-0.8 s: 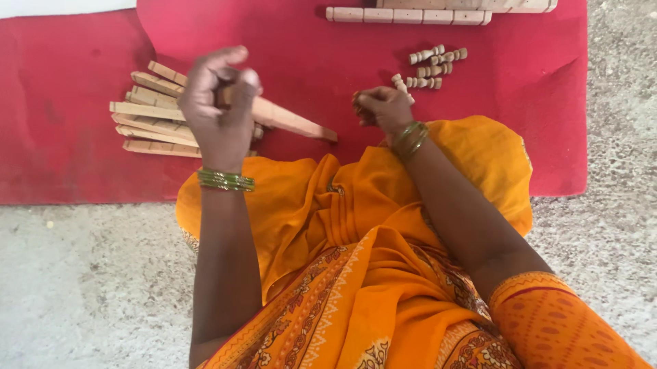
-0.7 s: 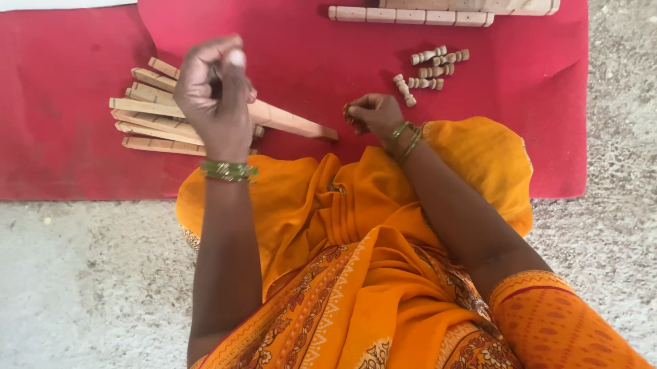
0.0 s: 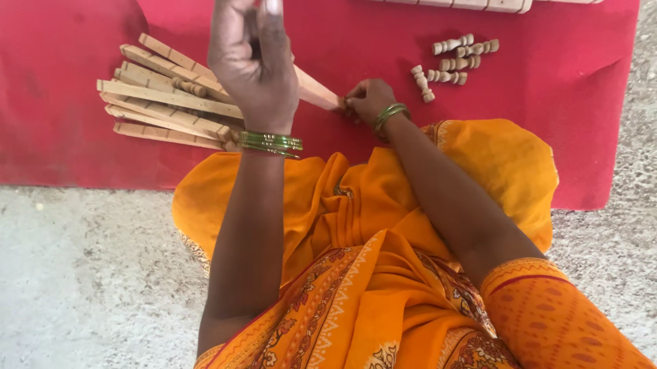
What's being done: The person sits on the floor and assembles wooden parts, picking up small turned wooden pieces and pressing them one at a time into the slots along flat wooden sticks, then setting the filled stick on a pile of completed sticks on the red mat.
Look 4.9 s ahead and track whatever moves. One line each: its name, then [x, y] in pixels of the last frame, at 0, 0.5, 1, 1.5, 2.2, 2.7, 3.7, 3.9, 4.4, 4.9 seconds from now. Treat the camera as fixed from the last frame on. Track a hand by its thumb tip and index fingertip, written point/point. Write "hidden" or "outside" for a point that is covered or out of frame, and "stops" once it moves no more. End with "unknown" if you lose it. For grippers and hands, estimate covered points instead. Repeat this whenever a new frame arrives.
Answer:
long notched wooden stick: [302, 84] [288, 84] [281, 89] [286, 87] [283, 88] [285, 91] [283, 93] [281, 94] [283, 92] [291, 91]
small reddish-brown sandpaper scrap: [347, 106] [342, 107] [344, 109] [347, 107] [340, 103] [350, 106] [329, 102] stops
left hand: [271, 6]/[272, 0] [243, 11]/[245, 4] [227, 11]/outside [238, 12]/outside [239, 16]/[240, 6] [232, 17]/[235, 10] [239, 26]/[238, 13] [239, 31]/[232, 10] [245, 25]/[244, 14] [258, 22]/[258, 13]
right hand: [348, 99]/[345, 99] [342, 101]/[342, 100] [344, 104]/[347, 100] [349, 106]/[350, 102] [343, 98]/[342, 97] [347, 107]/[347, 104] [332, 97]/[330, 95] stops

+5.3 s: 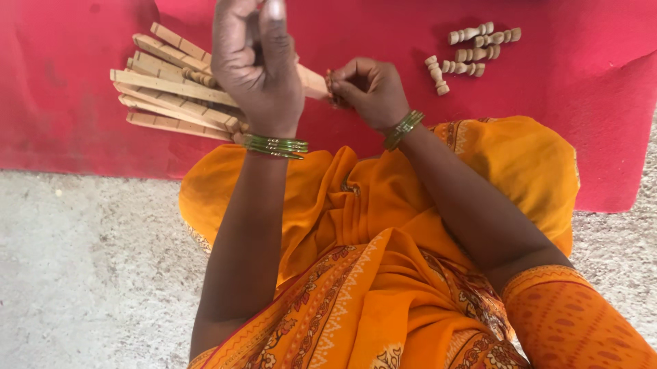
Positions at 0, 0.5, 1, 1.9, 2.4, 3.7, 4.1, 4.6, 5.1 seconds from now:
long notched wooden stick: [306, 81] [303, 82] [299, 85] [323, 89] [335, 99] [380, 129] [395, 128] [403, 129] [402, 126]
small reddish-brown sandpaper scrap: [333, 88] [339, 93] [359, 57] [340, 92] hidden [387, 86] [395, 96] [412, 40] [402, 117]
left hand: [273, 10]/outside [266, 12]/outside [255, 18]/[255, 3] [308, 19]/[313, 5] [376, 98]/[334, 38] [380, 139]/[386, 143] [398, 132]/[398, 132] [408, 136]/[407, 137] [408, 131]/[404, 132]
right hand: [335, 81]/[335, 82] [341, 86]/[340, 89] [364, 44]/[365, 41] [340, 86]/[339, 81] [359, 121]/[347, 108] [388, 87]/[387, 80] [393, 102]/[393, 90] [410, 43]/[409, 37] [400, 120]/[398, 120]

